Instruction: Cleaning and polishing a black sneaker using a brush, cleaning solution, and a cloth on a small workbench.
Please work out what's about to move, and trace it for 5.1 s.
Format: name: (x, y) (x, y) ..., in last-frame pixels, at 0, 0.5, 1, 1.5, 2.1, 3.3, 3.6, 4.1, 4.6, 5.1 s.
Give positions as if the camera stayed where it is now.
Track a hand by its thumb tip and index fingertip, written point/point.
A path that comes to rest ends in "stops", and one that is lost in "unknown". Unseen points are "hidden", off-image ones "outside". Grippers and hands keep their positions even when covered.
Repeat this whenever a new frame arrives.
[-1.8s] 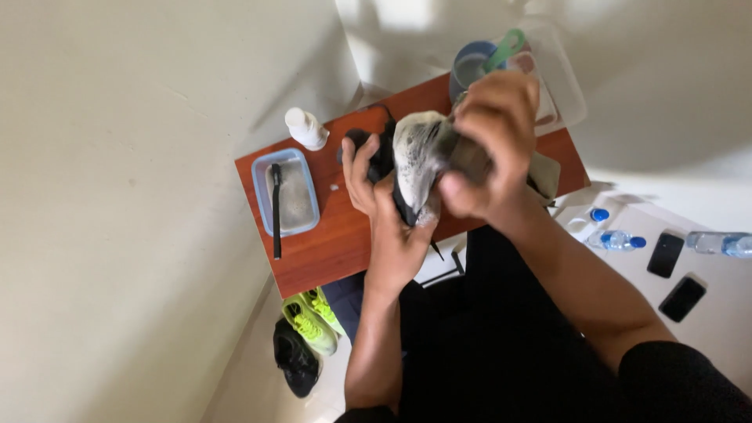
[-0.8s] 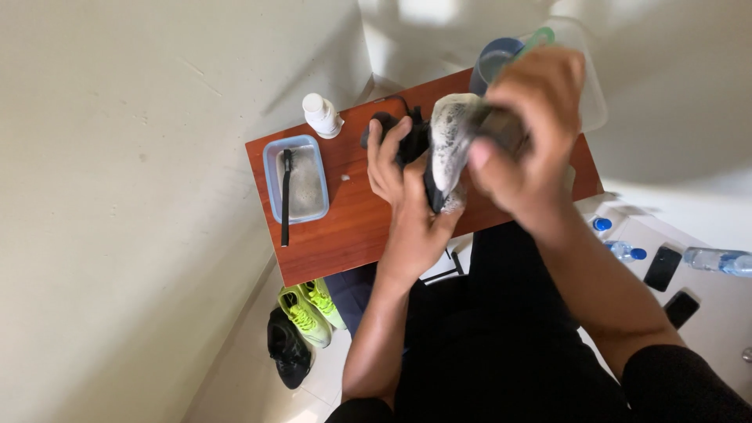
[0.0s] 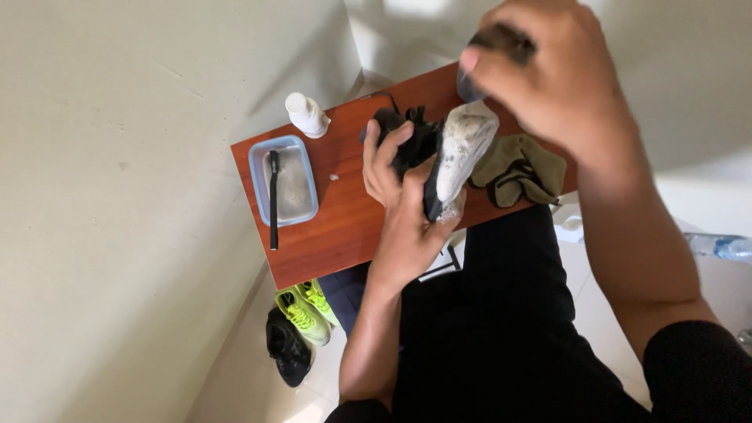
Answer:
black sneaker: (444, 155) (442, 144) (412, 168) (389, 157) (391, 164) (411, 166) (415, 165) (426, 199) (389, 201) (375, 214)
wooden shoe brush: (499, 49) (540, 90) (478, 181) (404, 197) (285, 183) (299, 182) stops
left hand: (459, 192)/(445, 169) (442, 200)/(462, 161) (423, 215)/(437, 222) (387, 235)/(399, 230) (267, 223)/(265, 211) (395, 232)/(402, 221) (400, 231)/(399, 215) (395, 186)/(381, 174) (434, 161)/(407, 165) (442, 186)/(423, 163)
right hand: (462, 55)/(475, 53) (559, 81)/(522, 61) (493, 169)/(470, 166) (409, 205)/(398, 184) (279, 189)/(285, 166) (456, 219)/(437, 198) (477, 204)/(470, 173) (472, 203)/(460, 170) (436, 206)/(423, 189) (493, 182)/(484, 168)

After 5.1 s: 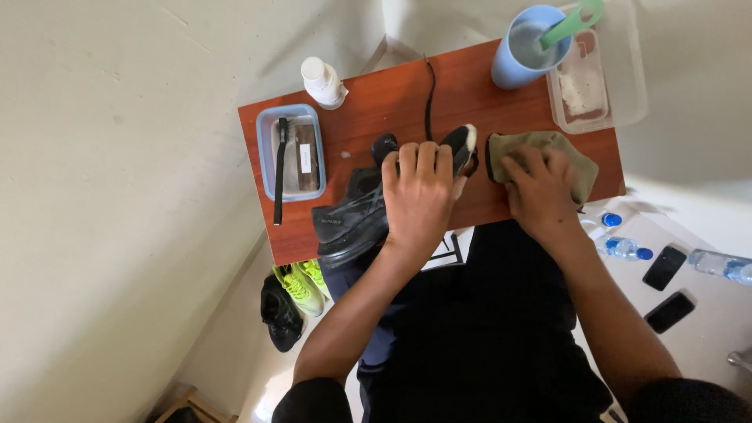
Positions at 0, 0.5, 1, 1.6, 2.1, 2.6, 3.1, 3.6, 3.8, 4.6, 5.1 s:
black sneaker: (382, 202) (396, 200) (396, 200) (375, 208) (361, 206) (429, 128) (438, 163) (430, 133) (426, 136) (405, 136) (406, 115)
beige cloth with black trim: (543, 165) (537, 201) (521, 233) (481, 168) (475, 172) (466, 152) (459, 154) (458, 187) (455, 192) (449, 184) (462, 160)
left hand: (456, 179)/(440, 153) (549, 213)/(527, 177) (510, 223)/(496, 218) (472, 167)/(467, 152) (445, 199)/(435, 160) (446, 202)/(422, 162) (496, 212)/(435, 110) (463, 195)/(448, 146) (453, 196)/(447, 153) (393, 179)/(417, 149) (403, 163)/(415, 119)
right hand: (511, 179)/(504, 163) (557, 185)/(542, 177) (524, 215)/(510, 198) (512, 113)/(511, 89) (450, 193)/(459, 139) (471, 186)/(514, 82) (467, 219)/(488, 116) (470, 205)/(481, 159) (472, 178)/(476, 171) (463, 198)/(455, 133) (499, 177)/(496, 135)

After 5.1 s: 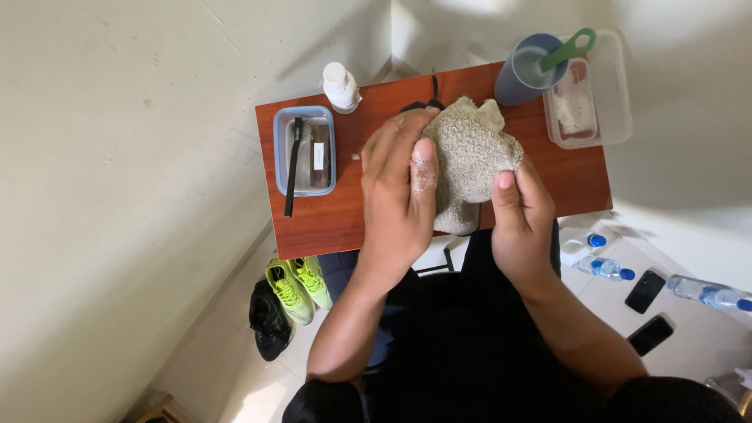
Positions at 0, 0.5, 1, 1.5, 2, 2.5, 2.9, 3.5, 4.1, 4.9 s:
black sneaker: (425, 110) (446, 100) (459, 112) (475, 126) (477, 148) (477, 155) (488, 161) (506, 150) (506, 152) (535, 140)
beige cloth with black trim: (470, 159) (481, 154) (468, 126) (439, 126) (429, 159) (401, 175) (393, 161) (381, 159) (384, 160) (454, 154)
left hand: (425, 145)/(437, 110) (437, 136)/(451, 101) (422, 159)/(445, 87) (421, 138)/(426, 92) (384, 137)/(397, 109) (378, 136)/(373, 121) (401, 163)/(395, 148) (392, 207)/(381, 196) (369, 203)/(378, 205) (505, 151)/(513, 153)
right hand: (504, 174)/(502, 137) (524, 156)/(530, 138) (472, 156)/(465, 141) (457, 206)/(446, 202) (470, 176)/(484, 136) (497, 186)/(509, 155) (521, 185)/(538, 140) (538, 181)/(555, 137) (537, 182)/(553, 132) (522, 185)/(542, 144)

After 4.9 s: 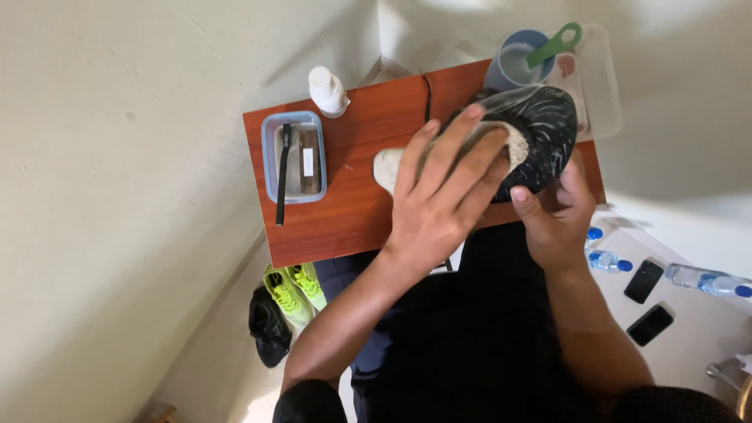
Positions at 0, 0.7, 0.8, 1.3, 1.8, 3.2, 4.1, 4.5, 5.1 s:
black sneaker: (529, 139) (496, 139) (493, 142) (499, 167) (486, 178) (493, 170) (488, 136) (508, 141) (509, 163)
beige cloth with black trim: (447, 159) (425, 182) (418, 180) (428, 111) (459, 124) (470, 120) (412, 144) (392, 174) (368, 162)
left hand: (498, 154)/(506, 156) (407, 142)/(405, 144) (396, 139)/(396, 136) (500, 119)/(511, 109) (481, 155)/(487, 142) (520, 98)/(524, 110) (398, 150)/(401, 143) (387, 175)/(376, 157) (453, 227)/(435, 153)
right hand: (518, 185)/(536, 143) (509, 177)/(538, 126) (509, 179)/(538, 128) (475, 197)/(490, 166) (478, 199)/(491, 162) (471, 184)/(481, 164) (504, 168)/(519, 130) (539, 163)/(554, 118) (549, 178)/(551, 140)

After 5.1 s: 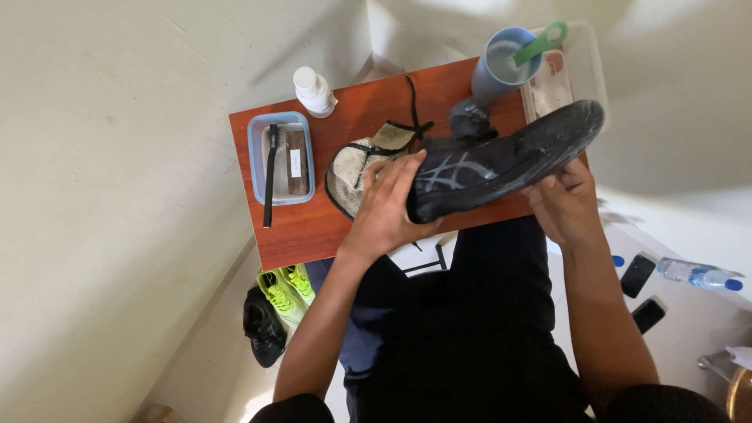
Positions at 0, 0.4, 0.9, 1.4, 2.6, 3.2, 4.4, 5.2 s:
black sneaker: (499, 162) (464, 188) (453, 184) (440, 186) (430, 187) stops
beige cloth with black trim: (364, 165) (364, 165) (364, 165) (360, 156) (347, 156) (322, 157) (435, 108) (426, 181)
left hand: (444, 227)/(425, 153) (411, 223)/(420, 172) (419, 223)/(395, 169) (340, 198)/(350, 191) (322, 106)/(298, 134) (278, 129)/(327, 110) (211, 179)/(240, 162) (349, 174)/(346, 171)
right hand: (540, 177)/(542, 138) (557, 174)/(545, 137) (514, 184)/(527, 152) (503, 187)/(508, 160) (474, 161)/(477, 144) (364, 170)/(340, 143) (573, 120)/(594, 98) (485, 150)/(485, 117)

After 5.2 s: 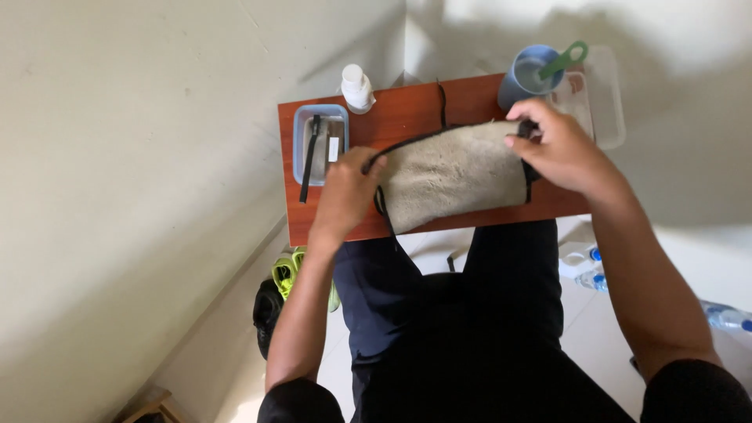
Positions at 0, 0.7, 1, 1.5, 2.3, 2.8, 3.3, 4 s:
black sneaker: (531, 170) (531, 170) (531, 170) (531, 170) (531, 170) (531, 170) (531, 170) (479, 167)
beige cloth with black trim: (454, 174) (454, 181) (456, 178) (559, 192) (520, 104) (537, 141) (620, 205) (579, 179)
left hand: (386, 159)/(382, 158) (406, 219)/(407, 214) (393, 209)/(399, 203) (407, 199)/(425, 195) (521, 67)/(498, 70) (515, 104)/(499, 102) (597, 190)/(593, 188) (522, 168)/(522, 152)
right hand: (511, 149)/(514, 119) (519, 193)/(515, 191) (528, 174)/(526, 176) (688, 105)/(716, 77) (557, 116)/(558, 82) (601, 117)/(593, 102) (638, 181)/(637, 179) (568, 183)/(584, 160)

